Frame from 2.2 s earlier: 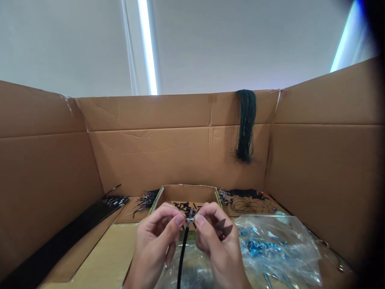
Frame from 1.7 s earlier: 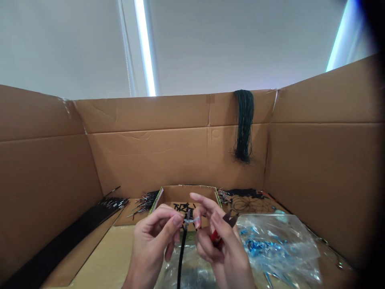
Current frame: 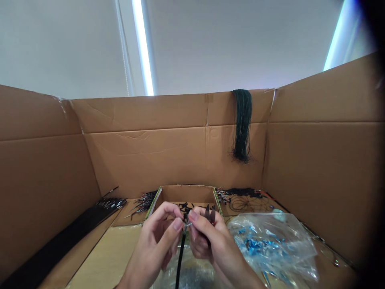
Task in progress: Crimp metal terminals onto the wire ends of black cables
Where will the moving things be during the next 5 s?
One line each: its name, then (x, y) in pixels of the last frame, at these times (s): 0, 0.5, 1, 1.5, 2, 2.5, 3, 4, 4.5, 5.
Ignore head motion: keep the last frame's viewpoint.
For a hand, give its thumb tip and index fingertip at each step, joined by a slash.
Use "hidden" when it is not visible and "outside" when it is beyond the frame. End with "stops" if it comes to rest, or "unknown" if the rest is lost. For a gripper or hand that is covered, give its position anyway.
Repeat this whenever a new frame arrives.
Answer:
black cable: (182, 247) (178, 251) (187, 243) (193, 265) (192, 245) (192, 246) (194, 245) (193, 245) (190, 247) (188, 248)
left hand: (178, 218)/(179, 222) (177, 219)/(169, 250) (180, 217)/(183, 245) (183, 219)/(184, 248) (179, 218)/(185, 246) (181, 217)/(184, 246) (183, 216)/(188, 243) (179, 213)/(191, 243) (185, 214)/(186, 246) (180, 218)/(185, 251)
right hand: (191, 211)/(198, 231) (187, 217)/(194, 239) (187, 212)/(192, 229) (184, 219)/(190, 237) (188, 215)/(194, 235) (189, 217)/(189, 229) (190, 214)/(187, 225) (187, 210)/(191, 234) (185, 216)/(193, 238) (189, 215)/(194, 238)

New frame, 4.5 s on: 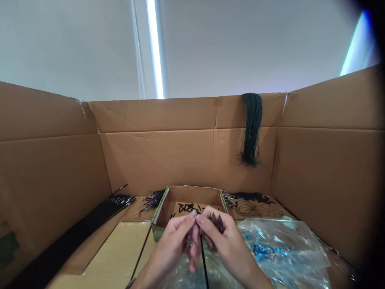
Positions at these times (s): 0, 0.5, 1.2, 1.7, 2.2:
red-handled thread snips: (217, 223) (220, 223) (219, 226) (215, 218) (212, 212)
left hand: (197, 213)/(197, 243) (192, 217)/(196, 248) (196, 212)/(196, 251) (192, 212)/(193, 240) (193, 209)/(193, 230)
right hand: (197, 214)/(203, 236) (201, 214)/(204, 236) (197, 220)/(202, 244) (198, 211)/(202, 230) (198, 205)/(201, 220)

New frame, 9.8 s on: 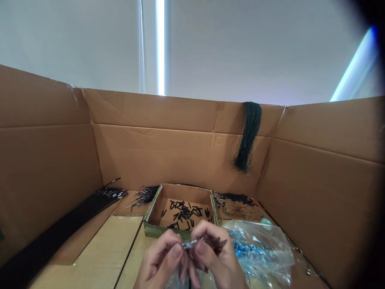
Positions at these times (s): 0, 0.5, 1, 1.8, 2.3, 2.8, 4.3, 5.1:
black cable: (189, 275) (190, 278) (188, 278) (188, 266) (191, 263) (189, 266) (190, 260) (164, 244)
red-handled thread snips: (216, 245) (214, 248) (215, 248) (217, 239) (214, 242) (209, 245) (224, 239) (220, 220)
left hand: (178, 247)/(184, 263) (183, 247)/(190, 265) (184, 243)/(188, 265) (180, 241)/(186, 261) (182, 239)/(188, 266) (180, 238)/(180, 270) (190, 242)/(193, 246) (169, 247)/(172, 245)
right hand: (195, 243)/(193, 252) (191, 246)/(194, 255) (190, 240)/(196, 252) (195, 235)/(194, 240) (192, 234)/(198, 254) (187, 240)/(193, 261) (203, 226)/(202, 253) (210, 219)/(205, 203)

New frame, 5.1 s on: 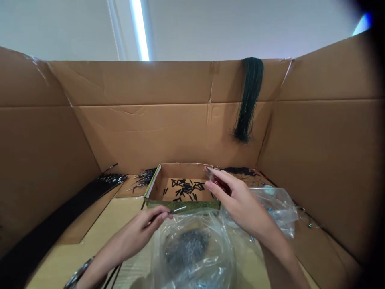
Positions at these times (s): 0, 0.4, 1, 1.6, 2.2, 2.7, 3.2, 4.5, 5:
black cable: (162, 214) (176, 213) (183, 226) (187, 231) (187, 231) (187, 233) (189, 236) stops
red-handled thread snips: (219, 182) (214, 229) (201, 238) (203, 239) (201, 237) (199, 237) (200, 241) (200, 238) (202, 241)
left hand: (167, 216)/(171, 215) (178, 216)/(180, 220) (184, 230)/(183, 237) (186, 236)/(187, 242) (186, 236)/(186, 245) (184, 238)/(184, 248) (187, 246)/(185, 254) stops
right hand: (207, 182)/(202, 170) (205, 231)/(202, 219) (195, 238)/(192, 237) (198, 240)/(197, 243) (198, 239)/(196, 243) (196, 238)/(196, 244) (195, 241)/(196, 248) (194, 238)/(194, 247) (196, 242)/(198, 252)

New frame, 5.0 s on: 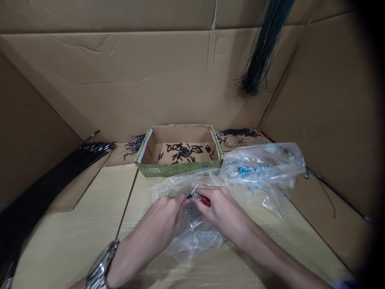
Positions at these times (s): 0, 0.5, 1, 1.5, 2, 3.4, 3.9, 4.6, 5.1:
right hand: (196, 200)/(198, 209) (194, 199)/(196, 205) (198, 200)/(194, 202) (200, 203)/(196, 202) (195, 201)/(195, 205) (197, 201)/(198, 205) (200, 203)/(199, 205) (196, 198)/(199, 203) (199, 198)/(197, 198)

